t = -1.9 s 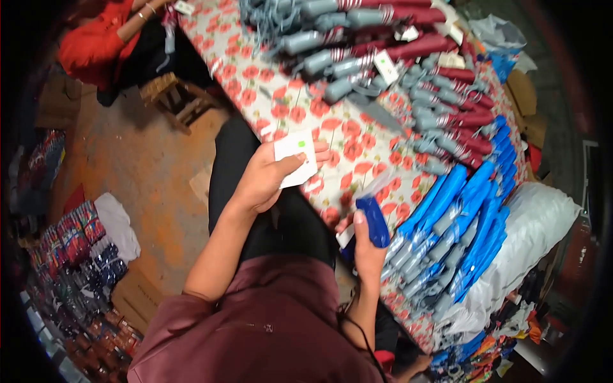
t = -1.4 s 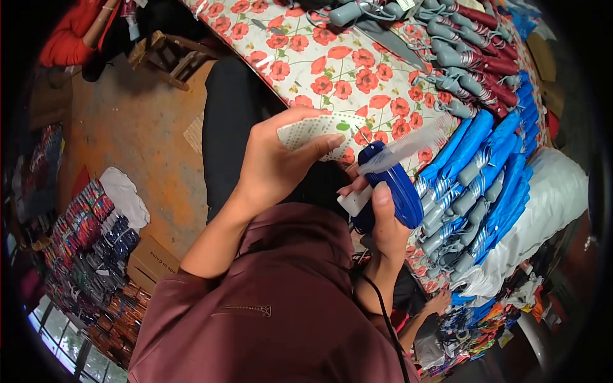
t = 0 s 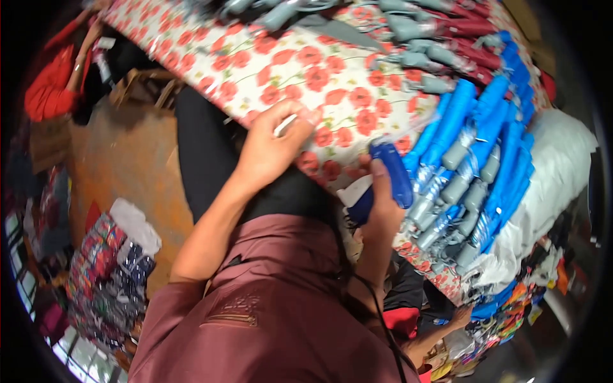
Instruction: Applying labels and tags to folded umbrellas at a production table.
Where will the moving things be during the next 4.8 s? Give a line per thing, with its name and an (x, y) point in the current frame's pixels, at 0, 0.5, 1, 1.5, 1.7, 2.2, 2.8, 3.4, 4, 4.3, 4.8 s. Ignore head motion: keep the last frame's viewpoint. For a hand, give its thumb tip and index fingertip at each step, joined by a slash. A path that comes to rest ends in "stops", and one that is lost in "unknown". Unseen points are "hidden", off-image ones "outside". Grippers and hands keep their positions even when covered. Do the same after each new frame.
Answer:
blue tagging gun: (388, 177) (407, 194) (407, 193) (388, 179) (372, 161) (367, 148) (364, 153) (330, 144) (321, 142) (343, 145) (361, 149)
stack of white paper tags: (285, 124) (422, 81) (363, 115) (283, 168) (253, 190) (257, 154) (292, 133) (271, 133) (270, 139) (268, 136) (266, 156)
maroon folded umbrella: (452, 89) (454, 88) (428, 95) (338, 111) (316, 109) (304, 111) (306, 98) (295, 103) (292, 106) (292, 104) (298, 94)
white paper tag with green logo: hidden hidden hidden hidden hidden (337, 136) (334, 142) (297, 143) (286, 139) (292, 132) (307, 121)
left hand: (318, 120)/(322, 119) (428, 84)/(430, 75) (392, 113)/(389, 98) (288, 168)/(290, 156) (269, 159)/(278, 161) (273, 141)/(270, 139) (298, 125)/(294, 122) (284, 128)/(287, 117) (283, 132)/(288, 121) (280, 129)/(285, 117) (284, 152)/(272, 133)
right hand: (377, 167)/(375, 153) (401, 183)/(401, 173) (399, 181)/(396, 173) (376, 170)/(375, 160) (360, 151)/(352, 143) (360, 140)/(345, 133) (359, 144)/(349, 137) (323, 138)/(311, 137) (328, 121)/(299, 146) (348, 122)/(315, 147) (364, 134)/(340, 146)

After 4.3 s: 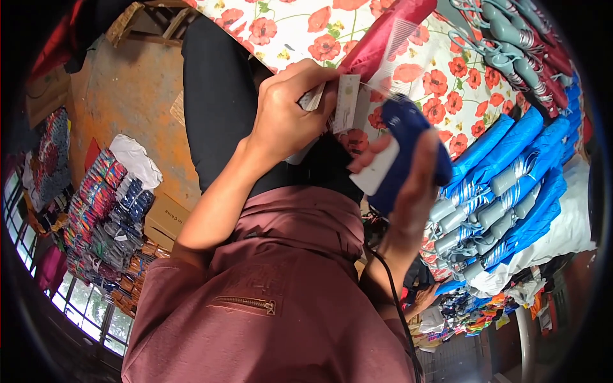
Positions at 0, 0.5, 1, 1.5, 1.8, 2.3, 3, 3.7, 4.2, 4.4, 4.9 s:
blue tagging gun: (412, 144) (427, 150) (419, 140) (423, 148) (418, 140) (420, 149) (400, 184) (385, 204) (359, 189) (377, 191) (399, 224)
stack of white paper tags: (311, 100) (303, 123) hidden hidden hidden (280, 38) (294, 149) (286, 152) (255, 133) (274, 139) (308, 152)
maroon folded umbrella: (356, 67) (365, 54) outside hidden hidden hidden hidden hidden hidden hidden hidden
white paper tag with green logo: (346, 102) (367, 91) hidden hidden hidden hidden hidden hidden hidden hidden hidden
white paper tag with green logo: hidden hidden hidden hidden hidden hidden (310, 136) (328, 148) (318, 132) (340, 137) (381, 170)
left hand: (329, 92)/(339, 80) (327, 122)/(315, 94) (291, 57)/(271, 10) unknown
right hand: (429, 120)/(372, 131) (438, 136)/(402, 135) (420, 129)/(394, 124) (426, 136)/(399, 139) (416, 129)/(391, 134) (405, 136)/(388, 129) (374, 175)/(360, 163) (355, 201)/(353, 175) (337, 200)/(348, 177) (364, 207)/(375, 187) (380, 237)/(390, 224)

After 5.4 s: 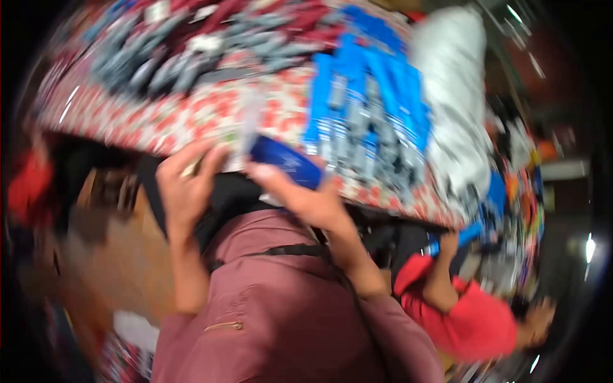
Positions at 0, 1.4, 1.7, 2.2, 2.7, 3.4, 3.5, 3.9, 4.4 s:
blue tagging gun: (285, 163) (250, 164) (259, 161) (309, 154) (277, 171) (305, 173) (302, 173) (297, 174) (303, 173)
stack of white paper tags: (192, 168) (199, 166) (214, 160) (256, 122) hidden hidden hidden hidden hidden
maroon folded umbrella: (302, 46) (302, 46) (302, 46) (302, 46) (286, 47) (289, 67) (292, 74) (257, 110) (272, 114)
left hand: (218, 155)/(210, 145) (211, 161)/(211, 153) (219, 161)/(221, 150) (270, 122)/(273, 124) (266, 62)/(262, 50) (275, 91)/(264, 87) (277, 93)/(266, 93) (231, 151)/(227, 139) (246, 163)/(241, 146)
right hand: (260, 175)/(258, 166) (232, 165)/(242, 157) (240, 168)/(242, 163) (289, 156)/(293, 150) (268, 178)/(274, 181) (295, 181)/(299, 188) (291, 180)/(295, 186) (286, 185)/(289, 186) (297, 185)/(297, 187)

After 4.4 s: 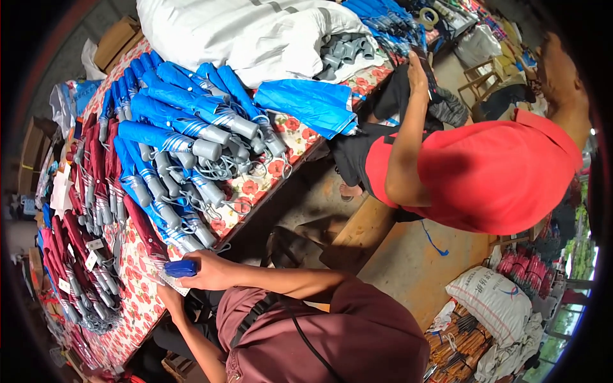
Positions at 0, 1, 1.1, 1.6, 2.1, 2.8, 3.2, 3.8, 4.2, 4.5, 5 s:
blue tagging gun: (180, 269) (170, 256) (171, 255) (176, 267) (167, 270) (174, 270) (183, 249) (171, 251) (176, 260) (186, 248) (185, 257)
stack of white paper tags: hidden hidden hidden hidden hidden hidden (172, 284) (166, 269) (163, 287) (167, 291) (172, 289)
maroon folded umbrella: (148, 239) (149, 246) (150, 246) (154, 250) (153, 253) (153, 258) (160, 259) (161, 253) (160, 263) (164, 266) (169, 265)
white paper tag with green logo: hidden hidden hidden (168, 280) hidden hidden hidden (161, 259) (161, 267) (174, 261) (179, 269)
left hand: (180, 277)/(168, 271) (181, 280)/(170, 281) (183, 281)/(171, 281) (187, 288)/(177, 287) (189, 291)/(194, 297) (186, 300)/(185, 305) (172, 278)/(167, 279) (168, 263)/(163, 265) (167, 279)/(167, 278) (171, 281)/(172, 284) (174, 276)/(173, 277)
right hand: (184, 282)/(191, 278) (170, 270)/(175, 268) (170, 267)/(174, 266) (176, 279)/(179, 278) (167, 281)/(174, 280) (175, 282)/(178, 281) (178, 260)/(180, 257) (163, 256)/(167, 254) (169, 269)/(167, 260) (176, 259)/(175, 247) (182, 270)/(177, 254)

